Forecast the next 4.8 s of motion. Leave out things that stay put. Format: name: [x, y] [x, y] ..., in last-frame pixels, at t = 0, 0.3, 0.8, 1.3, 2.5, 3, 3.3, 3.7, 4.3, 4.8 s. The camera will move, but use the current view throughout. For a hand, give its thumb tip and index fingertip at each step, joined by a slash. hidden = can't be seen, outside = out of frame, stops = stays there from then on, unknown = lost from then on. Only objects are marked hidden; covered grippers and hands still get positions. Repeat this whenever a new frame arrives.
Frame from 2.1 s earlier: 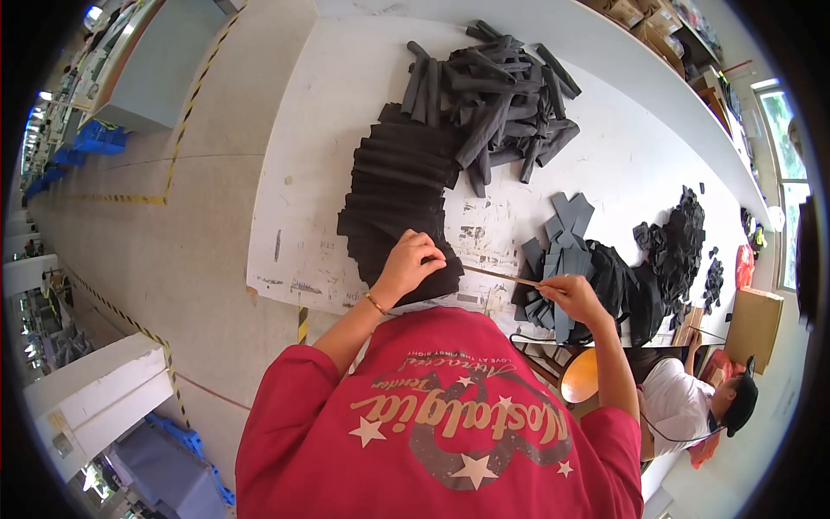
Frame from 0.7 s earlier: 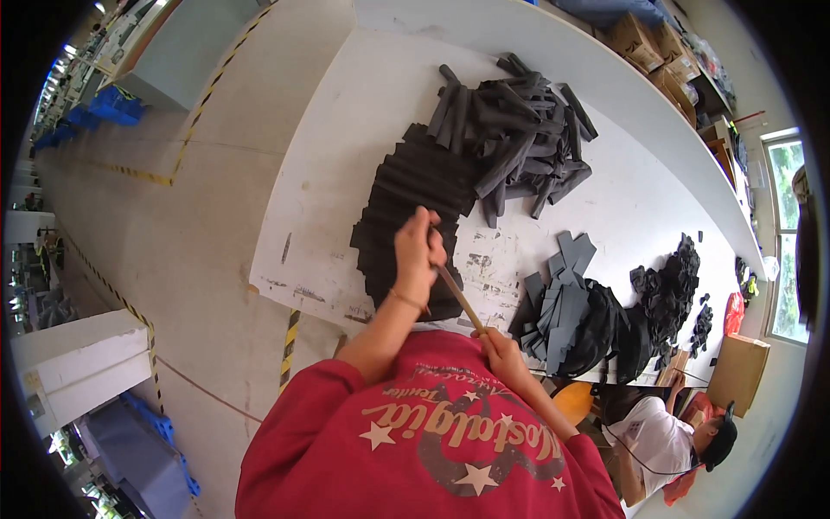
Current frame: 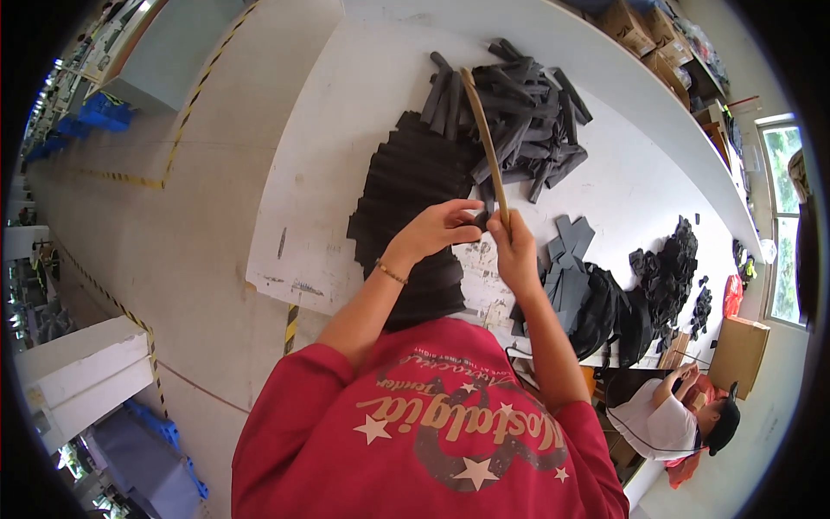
wooden turning stick: [488, 145] [554, 95] [609, 84] [522, 265] [457, 272] [452, 276] [477, 330] [482, 175] [633, 105] [526, 244]
black fabric tube: [479, 221] [497, 195] [486, 61] stops
black fabric tube: hidden hidden hidden [443, 258] [440, 244] [433, 237] [386, 213] [454, 230] [559, 138] [504, 102]
left hand: [468, 205]/[472, 214] [492, 232]/[494, 250] [442, 271]/[437, 264] [439, 258]/[438, 255] [424, 206]/[432, 204] [422, 194]/[428, 201] [337, 154]/[352, 160] [414, 182]/[426, 190] [472, 260]/[470, 273] [451, 252]/[449, 248]
right hand: [492, 222]/[493, 225] [516, 166]/[518, 169] [596, 104]/[596, 102] [574, 283]/[571, 276] [463, 287]/[459, 283] [468, 303]/[468, 308] [511, 357]/[513, 355] [476, 247]/[480, 245] [603, 113]/[588, 123] [580, 262]/[577, 256]

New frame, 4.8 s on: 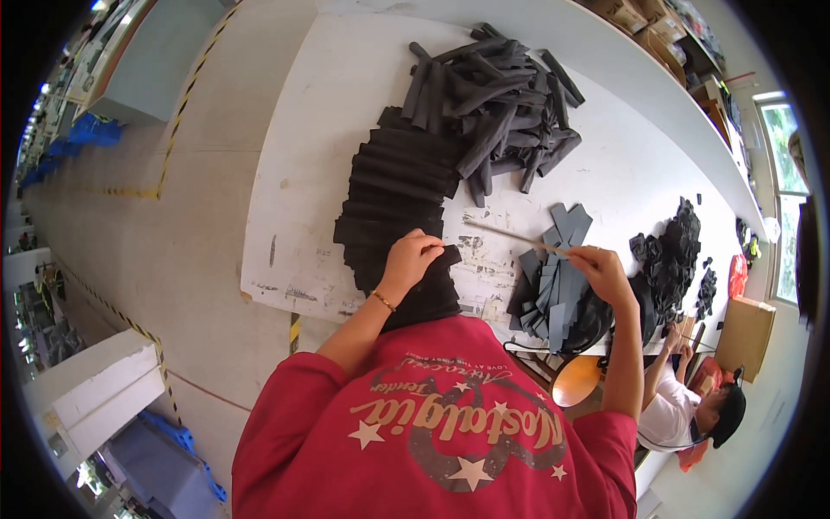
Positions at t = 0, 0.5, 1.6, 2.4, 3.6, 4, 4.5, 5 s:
wooden turning stick: [519, 239] [501, 259] [463, 295] [495, 225] [505, 149] [508, 275] [424, 249] [448, 279]
black fabric tube: [421, 252] [457, 256] [433, 251] [450, 244] [480, 96] stops
black fabric tube: hidden hidden hidden hidden [413, 270] [435, 263] [426, 253] [424, 251]
left hand: [442, 250]/[440, 246] [469, 259]/[469, 253] [408, 195]/[421, 203] [399, 194]/[411, 205] [430, 282]/[423, 277] [434, 278]/[429, 271] [409, 231]/[409, 210] [400, 198]/[408, 206]
right hand: [576, 256]/[573, 250] [532, 270]/[529, 260] [489, 330]/[485, 325] [495, 293]/[508, 274] [556, 198]/[550, 188] [562, 290]/[559, 282] [472, 285]/[466, 278] [475, 314]/[472, 312]

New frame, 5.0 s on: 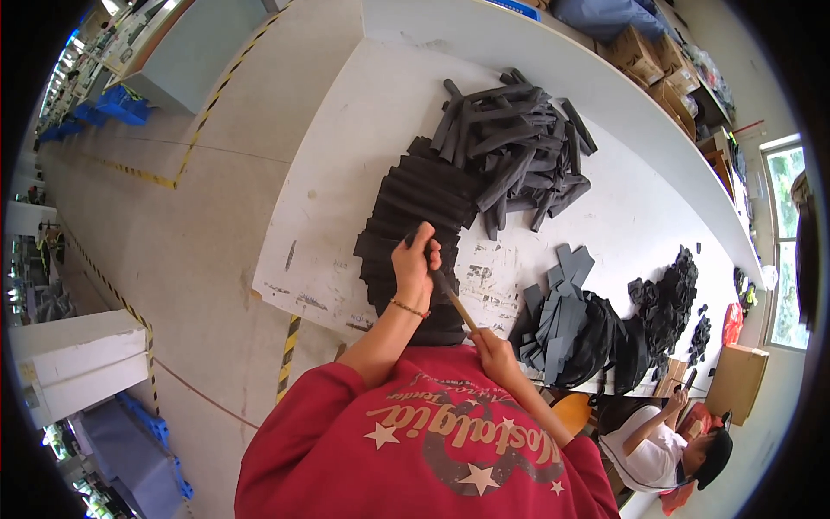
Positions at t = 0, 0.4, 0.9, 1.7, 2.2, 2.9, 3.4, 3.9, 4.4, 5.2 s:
wooden turning stick: [456, 304] [502, 317] [506, 271] [498, 234] [504, 239] [563, 216] [605, 194] [573, 160] [501, 293] [430, 258]
black fabric tube: [438, 274] [503, 331] [472, 315] [481, 305] [474, 294] [488, 275] [511, 260] [590, 170] [545, 220] [545, 220]
left hand: [423, 222]/[429, 230] [376, 192]/[389, 201] [423, 244]/[432, 250] [498, 286]/[500, 277] [489, 298]/[487, 269] [479, 290]/[484, 295] [481, 297]/[482, 311] [431, 281]/[429, 276] [434, 278]/[432, 275] [430, 244]/[440, 243]
right hand: [478, 339]/[476, 337] [530, 366]/[522, 369] [499, 311]/[501, 305] [495, 282]/[494, 281] [503, 289]/[506, 287] [533, 267]/[529, 256] [549, 216]/[542, 221] [588, 193]/[579, 191] [542, 306]/[541, 303] [458, 295]/[458, 300]

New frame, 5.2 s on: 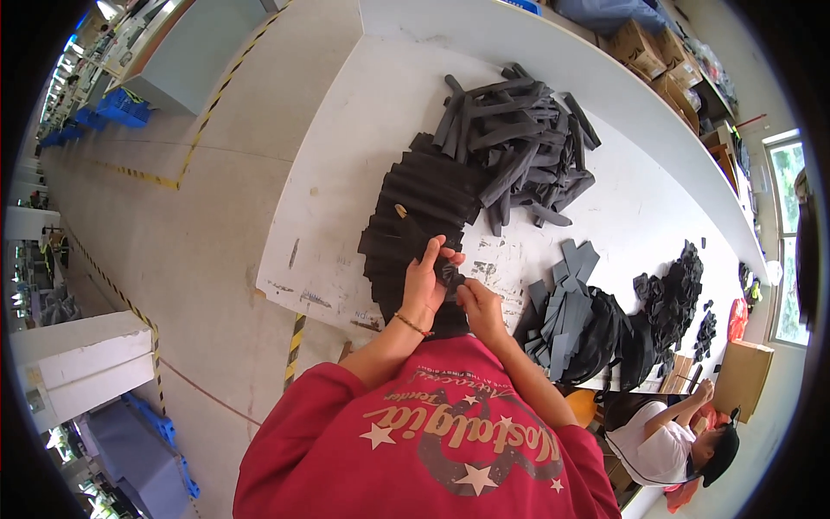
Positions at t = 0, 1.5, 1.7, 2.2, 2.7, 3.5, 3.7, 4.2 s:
wooden turning stick: [434, 254] [459, 233] [458, 227] [458, 232] [476, 248] [415, 268] [423, 263] [479, 196]
black fabric tube: [438, 259] [449, 262] [453, 261] [449, 287] [441, 297] [439, 301] [445, 297] [486, 269]
left hand: [434, 240]/[444, 239] [410, 222]/[423, 224] [415, 222]/[428, 224] [487, 275]/[497, 245] [443, 287]/[429, 281] [434, 309]/[434, 294] [442, 306]/[442, 290] [487, 277]/[483, 286]
right hand: [462, 291]/[462, 296] [466, 278]/[470, 272] [469, 277]/[473, 272] [484, 275]/[486, 274] [482, 293]/[485, 291] [449, 303]/[448, 297] [454, 300]/[452, 294] [501, 264]/[506, 263]

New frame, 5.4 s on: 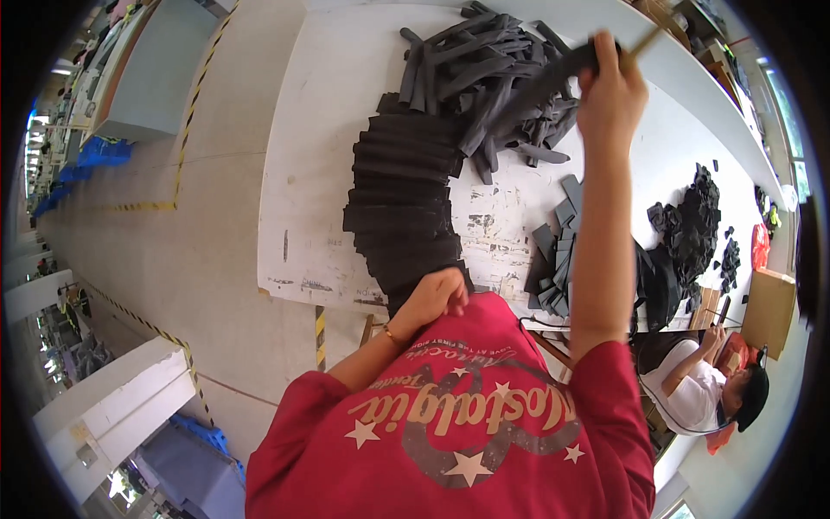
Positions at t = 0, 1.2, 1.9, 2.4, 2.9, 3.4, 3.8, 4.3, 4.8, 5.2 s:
wooden turning stick: [642, 45] [469, 254] [457, 264] [470, 262] [467, 192] [581, 114] [571, 92] [543, 119] [637, 87] [516, 129]
black fabric tube: hidden [473, 258] [433, 233] [450, 227] [430, 203] [501, 179] [493, 180] [472, 178] [535, 110] [527, 68]
left hand: [460, 280]/[457, 295] [477, 251]/[471, 231] [412, 193]/[419, 196] [423, 198]/[450, 205] [381, 175]/[394, 184] [486, 220]/[490, 248] [474, 161]/[483, 158] [448, 144]/[464, 159] [485, 222]/[484, 245] [455, 285]/[448, 281]
right hand: [603, 36]/[588, 43] [495, 271]/[485, 260] [478, 294]/[481, 299] [486, 291]/[485, 296] [472, 259]/[487, 226] [517, 155]/[513, 161] [511, 151]/[500, 157] [483, 178]/[483, 180] [566, 90]/[556, 98] [540, 189]/[537, 188]

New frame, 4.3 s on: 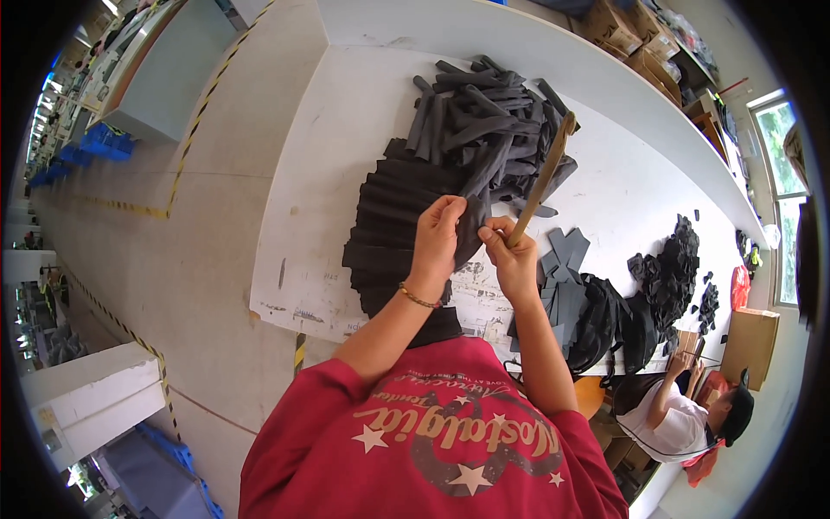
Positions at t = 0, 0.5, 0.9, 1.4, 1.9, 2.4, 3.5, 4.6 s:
wooden turning stick: [542, 179] [627, 152] [515, 185] [493, 298] [487, 302] [430, 260] [452, 322] [533, 196]
black fabric tube: [471, 227] [534, 169] [531, 128] stops
black fabric tube: hidden hidden hidden [429, 282] [434, 284] [434, 267] [378, 238] [485, 249]
left hand: [456, 195]/[468, 210] [480, 268]/[478, 290] [445, 326]/[439, 322] [429, 289]/[427, 286] [433, 287]/[432, 285] [430, 247]/[441, 248] [343, 186]/[358, 186] [454, 214]/[460, 218]
right hand: [484, 229]/[483, 231] [564, 154]/[555, 160] [532, 241]/[529, 241] [532, 323]/[531, 318] [526, 323]/[524, 318] [463, 302]/[459, 288] [475, 353]/[477, 356] [494, 253]/[491, 255]

